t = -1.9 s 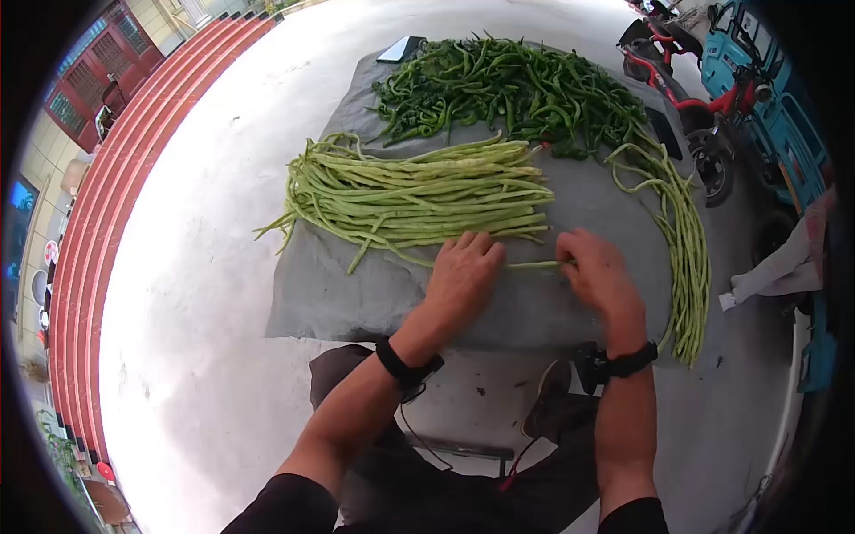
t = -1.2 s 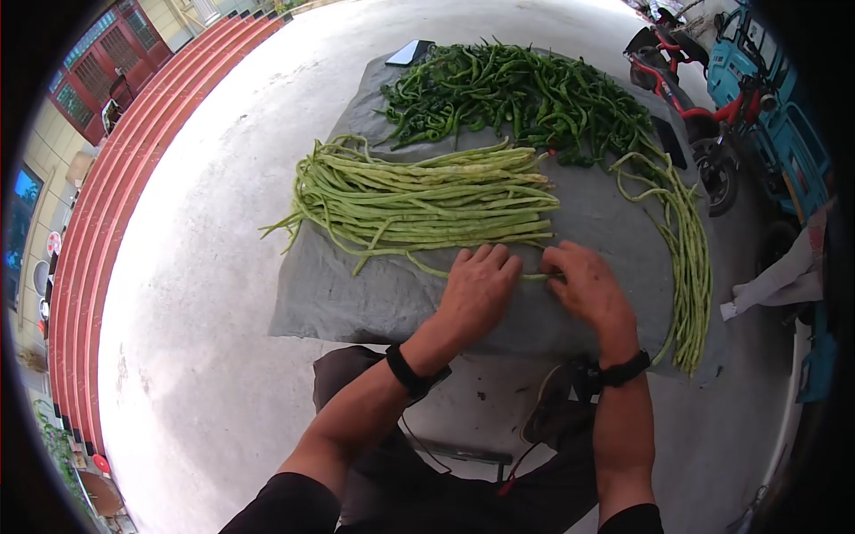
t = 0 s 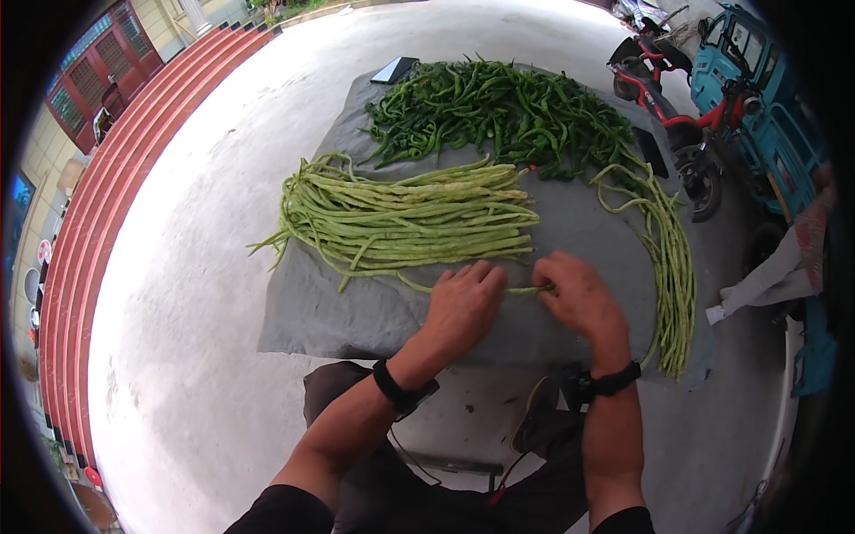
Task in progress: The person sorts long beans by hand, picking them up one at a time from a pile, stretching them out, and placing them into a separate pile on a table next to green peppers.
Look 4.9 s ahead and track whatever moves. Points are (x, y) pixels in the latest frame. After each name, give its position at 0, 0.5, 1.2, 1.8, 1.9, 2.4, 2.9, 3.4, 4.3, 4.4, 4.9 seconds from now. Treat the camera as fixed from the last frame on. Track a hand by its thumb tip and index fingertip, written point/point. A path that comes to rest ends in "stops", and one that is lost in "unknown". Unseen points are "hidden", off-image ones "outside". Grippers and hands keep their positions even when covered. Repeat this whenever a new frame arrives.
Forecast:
long green bean: (422, 288) (423, 276) (603, 168) (676, 234) (674, 235) (666, 234) hidden hidden hidden hidden hidden
long green bean: (367, 244) (367, 244) (367, 244) (367, 244) (367, 244) (367, 244) (362, 223) (361, 217) (380, 245) (387, 244) (446, 267)
left hand: (498, 300)/(498, 287) (498, 287)/(500, 276) (518, 304)/(531, 296) (531, 318)/(540, 313) (529, 319)/(537, 316) (435, 246)/(435, 237) (388, 249)/(383, 236) (389, 228)/(386, 220) (412, 251)/(394, 236) (410, 248)/(399, 236) (445, 278)/(450, 265)
right hand: (544, 294)/(547, 282) (542, 293)/(549, 278) (669, 228)/(667, 236) (686, 301)/(691, 307) (681, 303)/(687, 311) (665, 281)/(674, 283) (634, 276)/(642, 272) (620, 271)/(628, 261) (453, 302)/(455, 280) (481, 291)/(485, 275) (568, 271)/(569, 265)

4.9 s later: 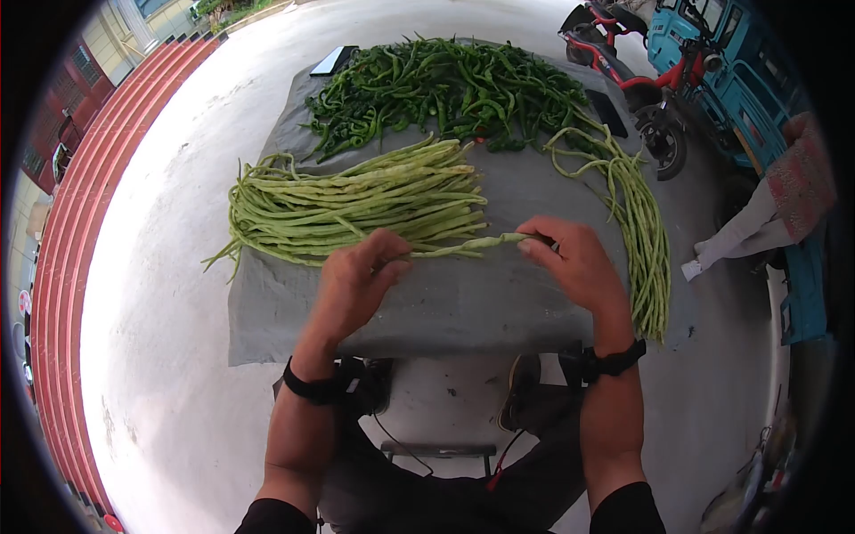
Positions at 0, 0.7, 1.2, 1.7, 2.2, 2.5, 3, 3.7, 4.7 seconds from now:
long green bean: (394, 255) (511, 230) (642, 207) (642, 203) hidden hidden hidden hidden hidden
long green bean: hidden hidden hidden hidden hidden hidden hidden (338, 208) (329, 228)
left hand: (394, 267)/(397, 252) (406, 253)/(405, 241) (427, 263)/(427, 254) (430, 269)/(433, 259) (429, 279)/(423, 270) (398, 253)/(393, 241) (363, 234)/(355, 207) (359, 219)/(355, 213) (385, 232)/(384, 223)
right hand: (524, 244)/(525, 237) (619, 221)/(617, 218) (663, 281)/(669, 282) (656, 280)/(668, 283) (531, 264)/(536, 252) (477, 271)/(478, 250) (469, 275)/(471, 258) (500, 243)/(506, 224) (476, 195)/(476, 177)

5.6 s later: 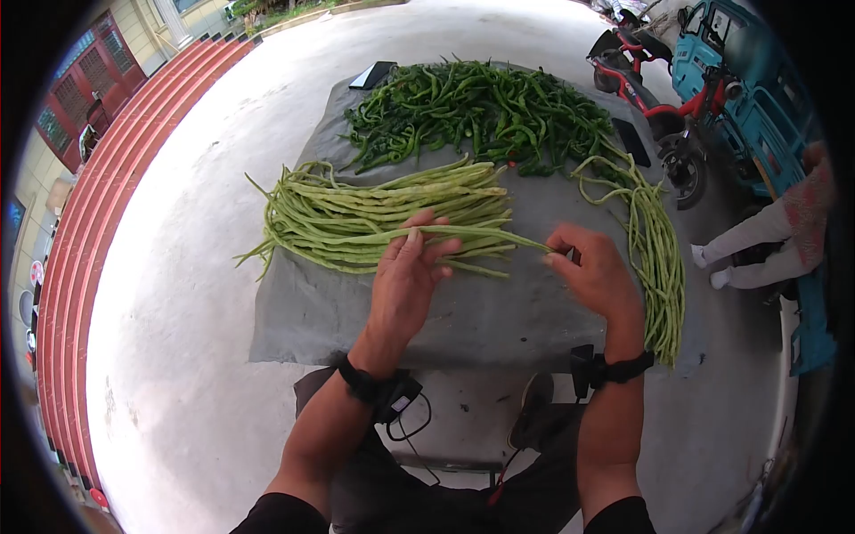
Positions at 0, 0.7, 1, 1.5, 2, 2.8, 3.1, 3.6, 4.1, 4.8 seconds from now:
long green bean: (401, 232) (389, 228) (381, 230) (403, 250) (412, 213) (567, 128) (662, 201) (665, 239) (665, 232) hidden
left hand: (414, 232)/(430, 213) (409, 229)/(427, 225) (397, 225)/(419, 221) (371, 221)/(394, 225) (359, 204)/(374, 198) (555, 92)/(562, 94) (658, 160)/(642, 146) (592, 278)/(593, 276) (538, 296)/(542, 295) (487, 296)/(493, 285)
right hand: (551, 258)/(557, 250) (529, 301)/(536, 285) (503, 284)/(516, 277) (552, 279)/(556, 274) (571, 279)/(572, 275) (646, 290)/(648, 287) (683, 292)/(684, 294) (675, 299)/(676, 302) (686, 287)/(689, 289) (597, 252)/(602, 247)

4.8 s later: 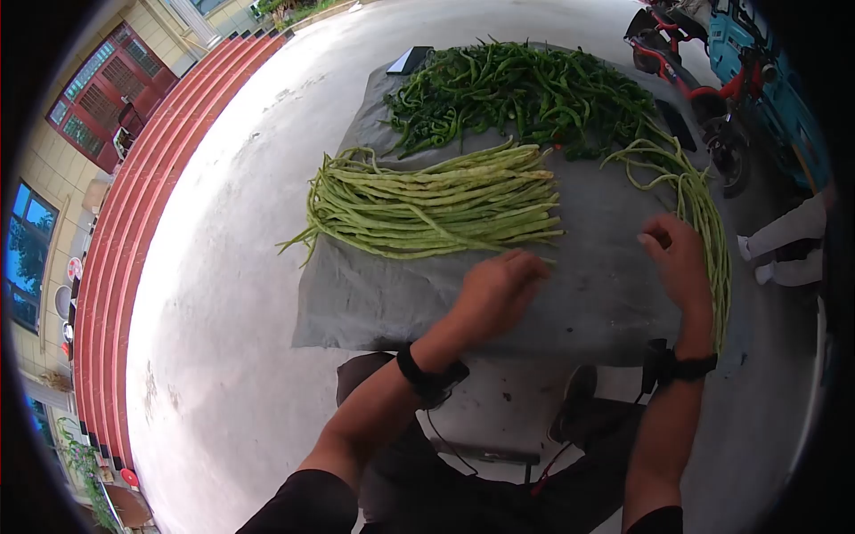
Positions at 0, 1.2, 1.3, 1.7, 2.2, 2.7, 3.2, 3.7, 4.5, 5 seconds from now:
long green bean: (437, 227) (450, 233) (454, 231) (468, 222) (447, 222) (457, 219) (499, 229) (523, 245) (554, 238) (639, 164)
left hand: (534, 283)/(540, 272) (512, 284)/(504, 269) (518, 284)/(512, 262) (481, 231)/(498, 225) (492, 234)/(505, 233) (472, 220)/(486, 216) (459, 215)/(475, 213) (462, 214)/(480, 212) (461, 213)/(481, 209) (515, 238)/(528, 234)
right hand: (645, 240)/(650, 235) (555, 268)/(562, 256) (555, 266)/(567, 252) (567, 255)/(580, 246) (547, 279)/(557, 258) (544, 275)/(548, 269) (583, 282)/(584, 277) (599, 284)/(599, 277) (624, 277)/(629, 272) (693, 193)/(691, 197)

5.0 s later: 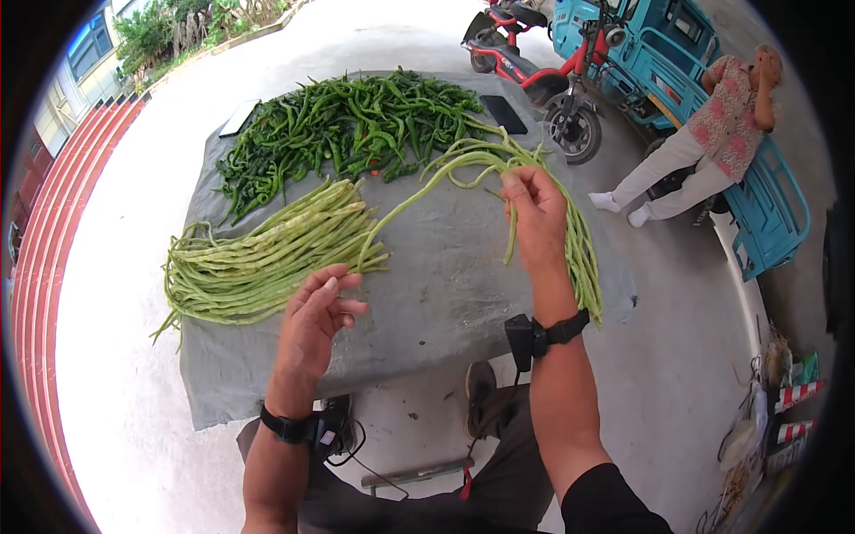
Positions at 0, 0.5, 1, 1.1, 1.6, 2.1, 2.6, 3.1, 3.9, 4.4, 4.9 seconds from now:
long green bean: (448, 167) (539, 201) (504, 176) (515, 159) (550, 219) (672, 193) hidden (551, 201) (556, 223) hidden hidden
left hand: (329, 279)/(345, 270) (360, 299)/(370, 292) (377, 308)/(385, 303) (378, 308)/(385, 305) (384, 317)/(390, 312) (387, 319)/(391, 314) (391, 323)/(397, 319) (390, 325)/(393, 319) (401, 336)/(401, 330) (399, 344)/(397, 333) (392, 342)/(391, 326)
right hand: (505, 177)/(505, 181) (576, 231)/(580, 236) (559, 218)/(561, 222) (587, 191)/(583, 196) (580, 232)/(581, 239) (675, 212)/(668, 206) (807, 322)/(801, 300) (583, 239)/(585, 245) (579, 248)/(588, 251) (586, 241)/(593, 244) (507, 217)/(514, 219)

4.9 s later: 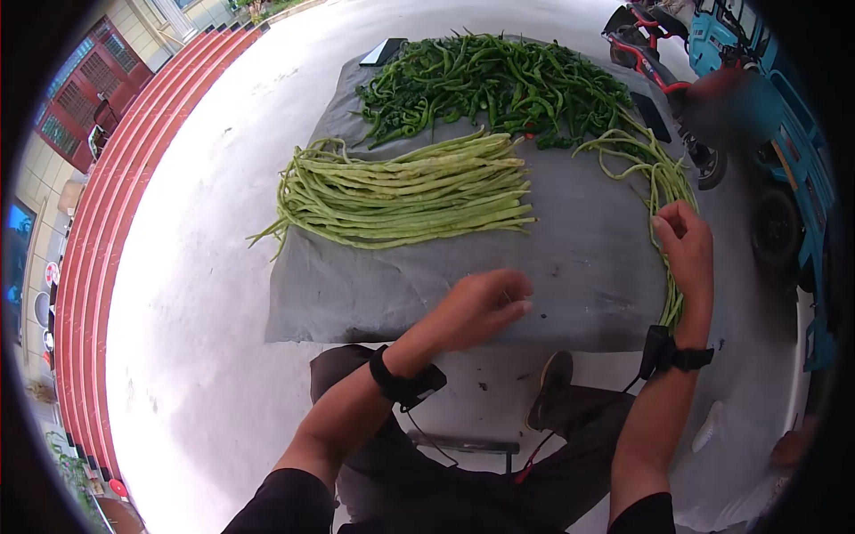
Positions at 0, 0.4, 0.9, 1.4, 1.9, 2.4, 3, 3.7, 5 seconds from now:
long green bean: (387, 246) (387, 246) (383, 248) (384, 251) (392, 265) (414, 266) (440, 257) (449, 261) (482, 224)
left hand: (525, 306)/(526, 291) (486, 270)/(486, 247) (465, 263)/(460, 242) (468, 264)/(466, 259) (488, 267)/(484, 256) (479, 268)/(479, 256) (476, 256)/(478, 252) (483, 270)/(490, 261) (436, 223)/(438, 210)
right hand: (657, 219)/(662, 223) (587, 227)/(593, 222) (535, 251)/(540, 236) (519, 264)/(522, 245) (516, 264)/(517, 248) (556, 252)/(557, 243) (590, 287)/(591, 268) (561, 296)/(566, 285) (601, 279)/(608, 269)

